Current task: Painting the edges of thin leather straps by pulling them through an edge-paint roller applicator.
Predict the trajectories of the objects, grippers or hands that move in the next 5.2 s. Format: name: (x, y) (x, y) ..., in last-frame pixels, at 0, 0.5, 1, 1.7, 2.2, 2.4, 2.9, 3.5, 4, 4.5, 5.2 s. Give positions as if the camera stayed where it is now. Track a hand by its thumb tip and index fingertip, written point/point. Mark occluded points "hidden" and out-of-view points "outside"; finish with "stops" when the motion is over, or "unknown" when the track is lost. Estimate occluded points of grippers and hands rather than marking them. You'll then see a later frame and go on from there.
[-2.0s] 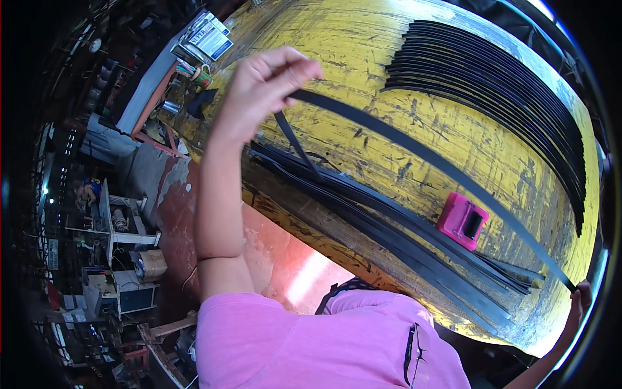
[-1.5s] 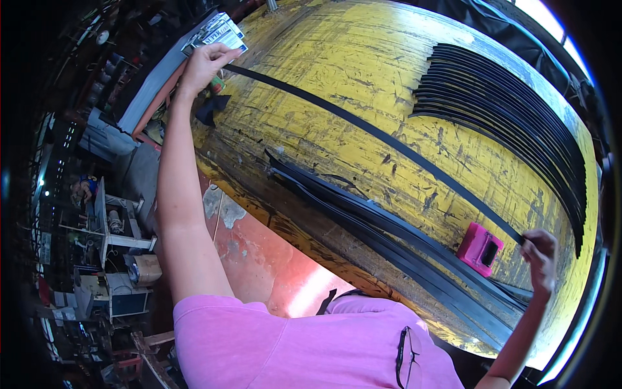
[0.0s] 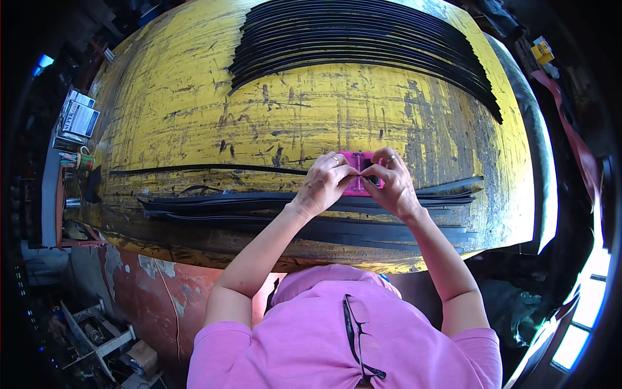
thin black leather strap: (238, 167) (243, 167) (252, 167) (299, 169) (369, 177) (394, 179) (436, 188) (470, 198) (482, 203) (477, 182) (391, 128)
left hand: (352, 178)/(355, 174) (354, 179)/(357, 175) (359, 178)/(363, 174) (360, 178)/(362, 175) (361, 178)/(361, 174) (360, 177)/(360, 174) (364, 178)/(361, 176) (361, 177)/(359, 174) (371, 178)/(370, 175) (357, 152)/(357, 149) (177, 117)/(181, 118)
right hand: (366, 180)/(368, 175) (368, 182)/(370, 177) (378, 181)/(381, 177) (443, 186)/(446, 183) (494, 197)/(496, 196) (511, 202)/(513, 201) (541, 210)/(542, 211) (563, 227)/(563, 228) (578, 236)/(577, 235) (581, 239)/(581, 238) (537, 186)/(533, 181)

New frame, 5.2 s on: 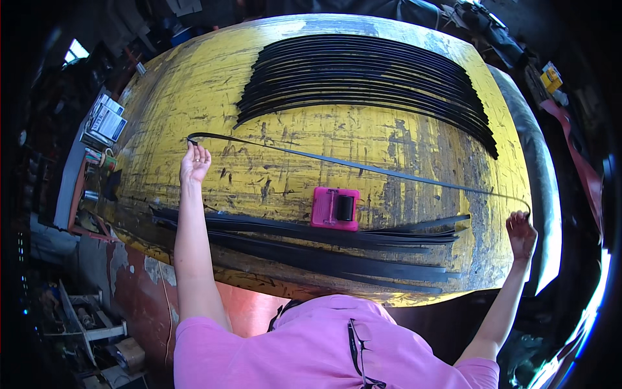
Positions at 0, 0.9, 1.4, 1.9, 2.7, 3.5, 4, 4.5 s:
thin black leather strap: (362, 166) (378, 103) (371, 109) (362, 109) (345, 106) (338, 107) (333, 105) (331, 105)
left hand: (189, 142)/(193, 143) (226, 108)/(228, 108) (238, 145)/(241, 143) (247, 153)/(222, 135) (238, 137)/(221, 119) (241, 140)/(229, 121) stops
right hand: (530, 221)/(526, 217) (525, 133)/(523, 131) (495, 180)/(494, 183) (414, 168)/(411, 152) unknown

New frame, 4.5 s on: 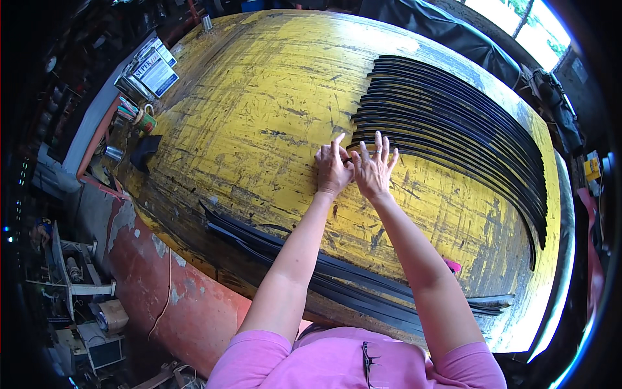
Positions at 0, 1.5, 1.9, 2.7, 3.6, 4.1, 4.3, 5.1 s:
left hand: (349, 161)/(343, 135) (341, 155)/(337, 130) (339, 154)/(335, 130) (334, 152)/(329, 127) (331, 179)/(306, 160) stops
right hand: (356, 154)/(367, 142) (403, 172)/(410, 163) (444, 181)/(449, 174) (500, 215)/(508, 207) (527, 267)/(538, 263) (534, 260)/(545, 254) (538, 253)/(547, 246) (528, 247)/(539, 244)

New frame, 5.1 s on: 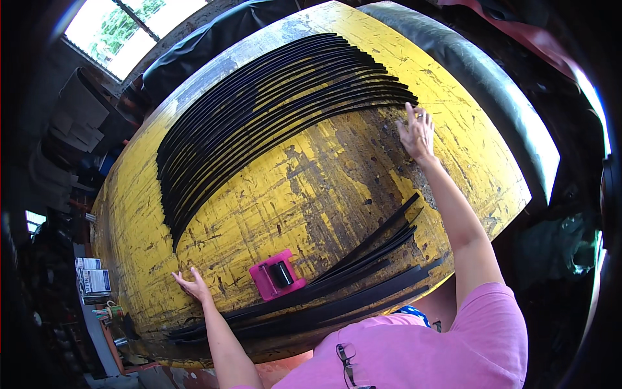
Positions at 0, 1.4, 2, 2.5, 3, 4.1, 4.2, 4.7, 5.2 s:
bundle of black leather straps: (296, 302) (296, 302) (296, 302) (296, 302) (296, 302) (284, 280) (284, 281) (284, 281) (291, 295)
left hand: (191, 268)/(170, 272) (191, 268)/(170, 272) (191, 267)/(173, 270) (194, 264)/(183, 265) (195, 262)/(184, 262) (256, 312)/(246, 302) (256, 312)/(246, 302) (249, 326)/(244, 308) (247, 346)/(245, 330)
right hand: (399, 122)/(410, 103) (409, 121)/(425, 110) (422, 132)/(436, 123) (432, 175)/(442, 159) (442, 216)/(448, 199) (362, 269)/(353, 257) (362, 270)/(354, 259) (356, 276)/(353, 261) (292, 329)/(266, 308)

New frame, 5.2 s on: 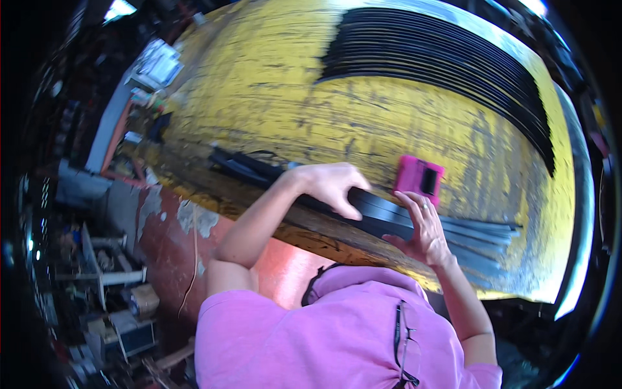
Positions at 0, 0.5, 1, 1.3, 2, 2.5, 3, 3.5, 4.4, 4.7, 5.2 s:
bundle of black leather straps: (374, 209) (373, 206) (361, 191) (362, 212) (345, 219) (343, 218) (346, 214) (355, 227) (369, 228) stops
left hand: (355, 218)/(357, 202) (320, 212)/(326, 195) (243, 172)/(232, 163) (229, 188)/(218, 172) (254, 181)/(257, 166) (265, 193)/(265, 179) (231, 162)/(230, 153) (267, 215)/(279, 177) (377, 240)/(387, 229) (382, 236)/(389, 224) (342, 198)/(340, 188)
right hand: (396, 236)/(404, 197) (516, 235)/(513, 213) (537, 250)/(538, 228) (528, 252)/(529, 239) (484, 271)/(488, 247) (483, 272)/(488, 246) (484, 272)/(489, 246) (501, 267)/(503, 244) (491, 269)/(496, 263) (493, 268)/(497, 263) (518, 263)/(517, 257)

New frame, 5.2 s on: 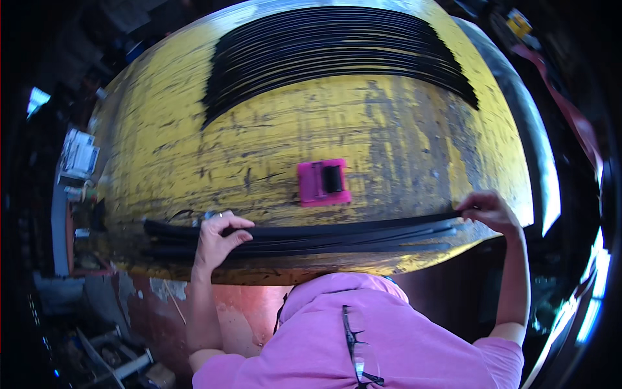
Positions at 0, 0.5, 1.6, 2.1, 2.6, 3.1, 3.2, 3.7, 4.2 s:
pink edge-paint roller applicator: (324, 182) (324, 182) (325, 181) (338, 201) stops
thin black leather strap: (316, 229) (207, 197) (197, 201) (206, 204) (217, 207) (222, 206) (223, 206) (227, 205) (235, 204)
left hand: (249, 234)/(245, 225) (95, 193)/(90, 212) (286, 190)/(286, 183) (295, 198)/(298, 192) (313, 207)/(316, 201) (324, 207)/(329, 201) (325, 206)/(330, 201) (328, 205)/(333, 200) (341, 204)/(344, 200)
right hand: (466, 216)/(462, 211) (394, 174)/(388, 167) (344, 206)/(323, 149) (352, 218)/(339, 169) (352, 217)/(342, 169) (339, 207)/(341, 203) (340, 206)/(342, 201) (345, 206)/(345, 201) (359, 203)/(360, 199)

